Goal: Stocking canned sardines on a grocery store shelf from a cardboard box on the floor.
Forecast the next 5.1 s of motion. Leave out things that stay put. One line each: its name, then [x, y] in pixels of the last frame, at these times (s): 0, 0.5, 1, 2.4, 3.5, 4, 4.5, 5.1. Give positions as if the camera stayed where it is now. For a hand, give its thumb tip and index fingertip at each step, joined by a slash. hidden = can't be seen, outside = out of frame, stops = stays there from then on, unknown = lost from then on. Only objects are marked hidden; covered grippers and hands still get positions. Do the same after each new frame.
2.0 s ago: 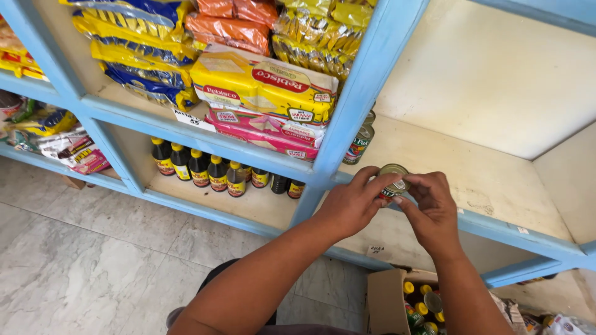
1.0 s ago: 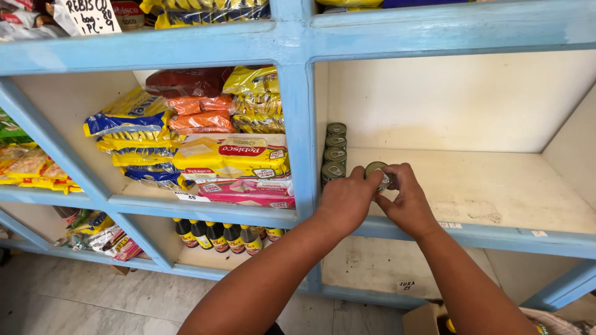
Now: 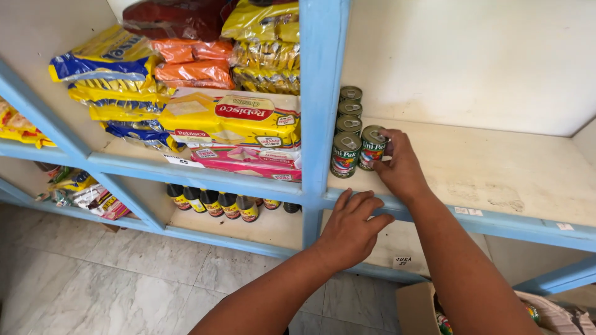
green Uni-Pak sardine can: [372, 147] [370, 130] stops
green Uni-Pak sardine can: hidden hidden hidden [432, 274] [371, 185] [372, 182] [371, 170] [370, 157]
left hand: [372, 230]/[389, 220] [381, 231]/[390, 227] [379, 235]/[394, 230] [405, 305]/[430, 244] [370, 208]/[366, 168] [366, 209]/[361, 164] [360, 208]/[367, 170] [355, 210]/[371, 171]
right hand: [373, 163]/[380, 132] [370, 149]/[379, 120] [422, 208]/[430, 197] [439, 280]/[477, 246] [367, 213]/[392, 171] [368, 211]/[393, 167] [370, 196]/[392, 152] [375, 175]/[391, 148]

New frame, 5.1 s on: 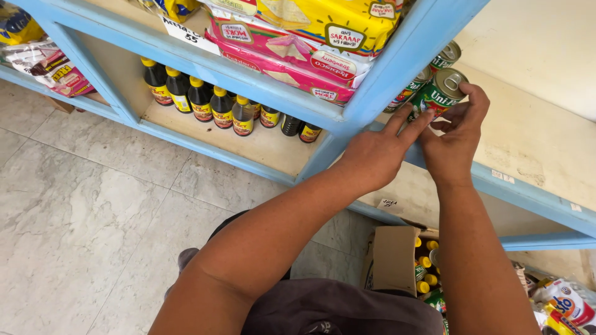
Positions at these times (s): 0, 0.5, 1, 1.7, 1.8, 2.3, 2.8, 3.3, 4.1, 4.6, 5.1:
green Uni-Pak sardine can: [438, 94] [436, 91] [436, 83] [439, 52] stops
green Uni-Pak sardine can: hidden hidden hidden hidden hidden hidden hidden hidden [483, 257] [457, 199] [452, 122]
left hand: [391, 151]/[429, 111] [396, 162]/[432, 119] [396, 169]/[419, 124] [394, 168]/[424, 135] [394, 166]/[424, 137] [397, 166]/[426, 136] [399, 176]/[428, 141] [403, 177]/[433, 140] [409, 185]/[440, 152] [433, 215]/[480, 177] [421, 153]/[457, 109]
right hand: [424, 117]/[462, 89] [424, 119]/[472, 82] [419, 105]/[422, 116] [421, 84]/[422, 86] [422, 83]/[423, 82] [425, 75]/[429, 82] [428, 192]/[430, 194] [472, 281]/[492, 262] [509, 258]/[494, 240] [435, 209]/[476, 183] [424, 138]/[469, 120]

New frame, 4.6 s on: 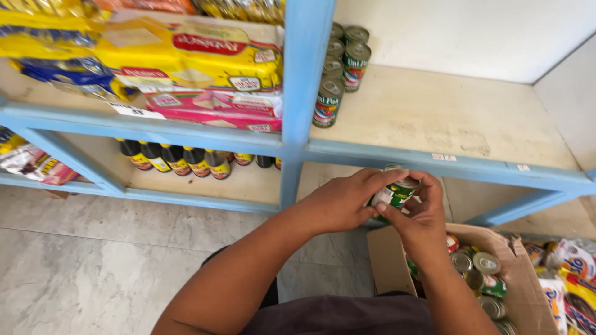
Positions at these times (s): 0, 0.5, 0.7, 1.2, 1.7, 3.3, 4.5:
green Uni-Pak sardine can: [394, 194] [367, 128] [366, 130] [393, 127] [377, 140] [359, 126] [360, 115]
left hand: [378, 214]/[403, 170] [352, 161]/[364, 118] [354, 160]/[362, 115] [363, 157]/[366, 101] [375, 160]/[373, 104] [367, 144]/[364, 105] [350, 139]/[358, 101]
right hand: [380, 208]/[407, 175] [353, 147]/[384, 122] [362, 157]/[386, 111] [389, 131]/[398, 117] [413, 149]/[379, 130] outside/[306, 313] [351, 138]/[371, 106]

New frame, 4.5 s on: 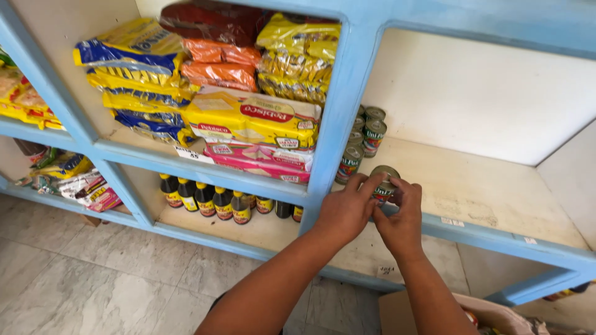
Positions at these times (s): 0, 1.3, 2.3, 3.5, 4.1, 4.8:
green Uni-Pak sardine can: [383, 185] [374, 165] stops
left hand: [373, 204]/[382, 174] [367, 217]/[373, 191] [368, 227]/[373, 207] [366, 242]/[384, 210] [368, 242]/[380, 204] [319, 277]/[347, 245]
right hand: [374, 204]/[393, 179] [380, 195]/[375, 181] [382, 198]/[379, 192] outside outside outside

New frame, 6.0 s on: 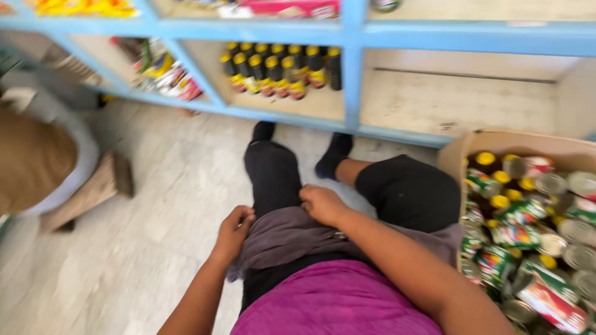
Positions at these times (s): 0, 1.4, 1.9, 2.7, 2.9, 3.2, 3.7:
dark grey cloth: [335, 240] [376, 253] [371, 255] [368, 255] [360, 258] [382, 265] [455, 246]
left hand: [252, 217]/[252, 214] [277, 183]/[282, 182] [277, 182]/[281, 179] [278, 191]/[280, 189] [271, 190]/[274, 187] [291, 169]/[294, 166] [411, 138]/[418, 136]
right hand: [303, 207]/[305, 202] [417, 242]/[413, 227] [448, 257]/[454, 241] [428, 250]/[433, 239] [437, 270]/[442, 260] [450, 305]/[451, 273] [553, 208]/[574, 193]

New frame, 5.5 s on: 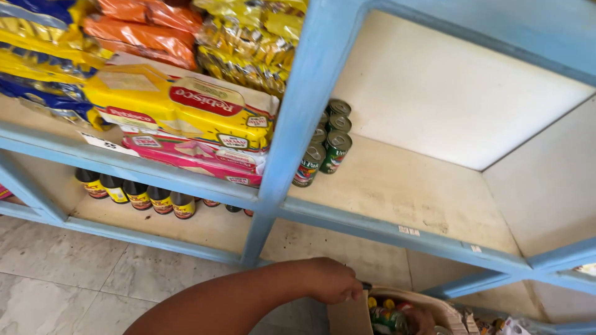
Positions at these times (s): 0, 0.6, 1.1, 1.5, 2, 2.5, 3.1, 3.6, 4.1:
green Uni-Pak sardine can: hidden [405, 243] [387, 211] [372, 211] [355, 189] [342, 167] [348, 174] stops
green Uni-Pak sardine can: hidden hidden hidden hidden hidden hidden outside outside [444, 321]
left hand: [343, 300]/[352, 302] [363, 277]/[379, 267] [362, 219]/[379, 200] [360, 224]/[376, 192] [345, 204]/[360, 178] [340, 198]/[351, 170] [350, 221]/[361, 212] [347, 226]/[361, 216] [358, 228]/[369, 225]
right hand: [397, 328]/[411, 310] [413, 263]/[420, 225] [384, 228]/[395, 183] [378, 227]/[388, 192] [347, 212]/[370, 177] [347, 191]/[356, 163] [430, 273]/[434, 266] outside [431, 328]/[436, 324]

